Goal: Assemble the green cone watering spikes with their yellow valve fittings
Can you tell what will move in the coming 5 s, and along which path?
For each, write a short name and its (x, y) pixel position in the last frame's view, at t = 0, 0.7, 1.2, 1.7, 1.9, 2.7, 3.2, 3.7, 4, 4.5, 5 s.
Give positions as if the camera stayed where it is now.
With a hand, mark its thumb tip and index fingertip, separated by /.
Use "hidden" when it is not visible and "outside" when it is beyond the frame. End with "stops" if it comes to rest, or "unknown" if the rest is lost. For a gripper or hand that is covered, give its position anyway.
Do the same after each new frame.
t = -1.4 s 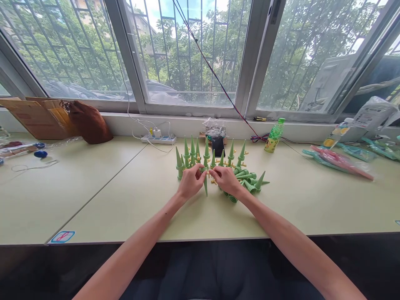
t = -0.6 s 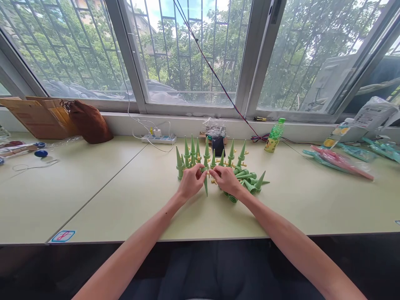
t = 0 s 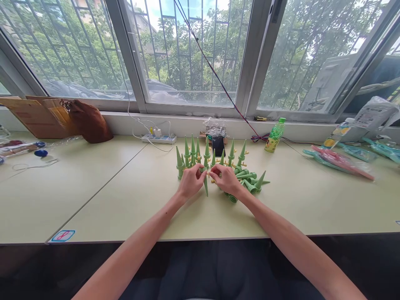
left hand: (206, 172)/(205, 171) (207, 172)/(206, 171) (207, 172)/(206, 171) (207, 172)/(207, 172) (207, 172)/(206, 173) (207, 173)/(206, 173) (208, 172)/(206, 172) (209, 171)/(207, 172) (209, 170)/(207, 171) (206, 172)/(211, 166) (214, 175)/(215, 169)
right hand: (210, 173)/(212, 176) (211, 168)/(218, 178) (211, 171)/(213, 177) (211, 169)/(218, 179) (209, 171)/(215, 180) (210, 173)/(218, 181) (211, 172)/(219, 181) (211, 171)/(219, 181) (211, 170)/(219, 181) (214, 165)/(223, 177) (216, 162)/(225, 176)

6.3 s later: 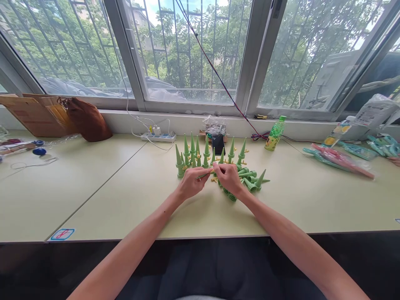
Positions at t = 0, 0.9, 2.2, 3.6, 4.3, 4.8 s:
green cone watering spike: (204, 176) (205, 175) (200, 168) (198, 162) stops
yellow valve fitting: (212, 171) (213, 170) (204, 167) hidden hidden hidden
green cone watering spike: hidden hidden hidden (219, 174) (218, 172) (212, 164)
left hand: (211, 174)/(215, 171) (211, 175)/(215, 170) (204, 168)/(201, 173) (204, 176)/(203, 178) (209, 180)/(210, 184) (210, 171)/(209, 180)
right hand: (214, 163)/(224, 176) (215, 162)/(224, 175) (216, 159)/(224, 175) (219, 159)/(223, 171) (215, 174)/(213, 170) (215, 167)/(211, 164)

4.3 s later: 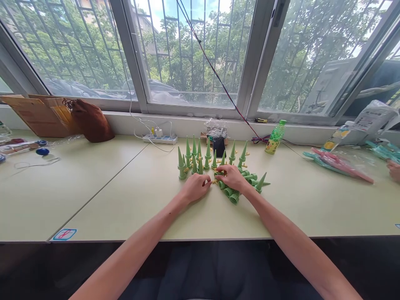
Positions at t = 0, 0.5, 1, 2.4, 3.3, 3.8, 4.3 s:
green cone watering spike: (219, 174) (214, 166) (208, 174) (211, 167) (210, 167) stops
yellow valve fitting: (214, 182) (214, 182) (214, 182) (216, 171) stops
left hand: (211, 182)/(211, 186) (211, 173)/(211, 182) (211, 168)/(211, 177) (214, 170)/(210, 177) (214, 174)/(209, 176) stops
right hand: (217, 176)/(214, 172) (217, 169)/(213, 167) (210, 176)/(207, 172) (215, 181)/(213, 184) (214, 170)/(215, 175) stops

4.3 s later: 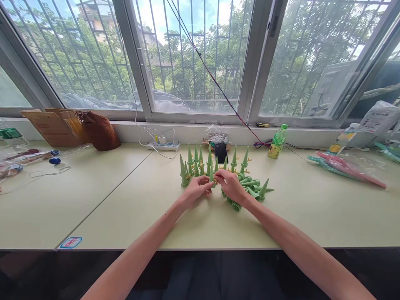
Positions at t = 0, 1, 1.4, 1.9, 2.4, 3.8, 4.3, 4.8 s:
left hand: (217, 182)/(213, 183) (216, 182)/(211, 183) (216, 181)/(212, 183) (217, 181)/(211, 183) (219, 180)/(213, 181) (214, 183)/(212, 183) (211, 178)/(211, 182) (209, 177)/(209, 183)

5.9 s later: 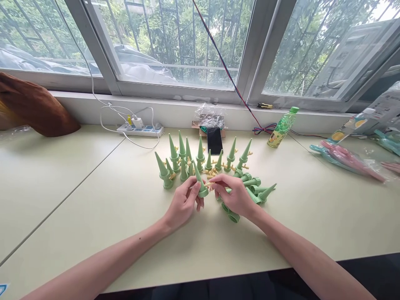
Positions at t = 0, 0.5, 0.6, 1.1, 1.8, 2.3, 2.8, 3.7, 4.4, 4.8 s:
green cone watering spike: (201, 184) (201, 185) (201, 186) (205, 191) (202, 185) (204, 188) (206, 190) stops
left hand: (201, 184)/(203, 190) (203, 186)/(204, 190) (202, 187)/(204, 190) (205, 195)/(208, 194) (203, 189)/(206, 186) (203, 194)/(208, 191) (204, 194)/(213, 189) (209, 187)/(208, 185) (210, 190)/(207, 183) (209, 192)/(208, 185)
right hand: (214, 185)/(210, 186) (213, 184)/(213, 191) (212, 184)/(214, 192) (214, 182)/(221, 194) (212, 183)/(219, 194) (213, 184)/(225, 194) (212, 184)/(222, 195) (213, 181)/(216, 191) (214, 180)/(224, 191) (213, 179)/(221, 193)

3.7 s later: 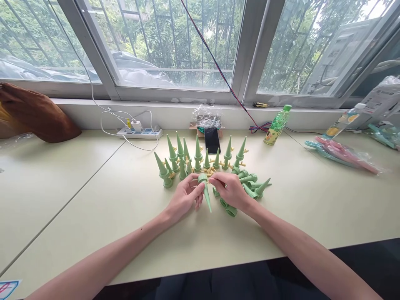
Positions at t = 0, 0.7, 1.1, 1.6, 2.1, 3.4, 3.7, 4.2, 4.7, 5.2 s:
yellow valve fitting: (209, 180) (210, 180) (211, 180) (211, 186) (211, 192) (210, 182) (212, 179) (209, 185) (208, 188) (210, 181)
left hand: (206, 184)/(205, 183) (207, 187)/(205, 181) (207, 189)/(205, 183) (202, 184)/(197, 179) (202, 184)/(198, 179) (206, 193)/(206, 186) (205, 191)/(205, 180) (198, 180)/(205, 204) (204, 187)/(204, 198) (203, 192)/(210, 187)
right hand: (210, 179)/(213, 188) (211, 177)/(221, 188) (210, 177)/(218, 190) (227, 218)/(237, 222) (212, 193)/(219, 199) (211, 181)/(221, 193) (212, 178)/(219, 191) (212, 181)/(215, 191) (210, 183)/(213, 193) (208, 181)/(219, 192)

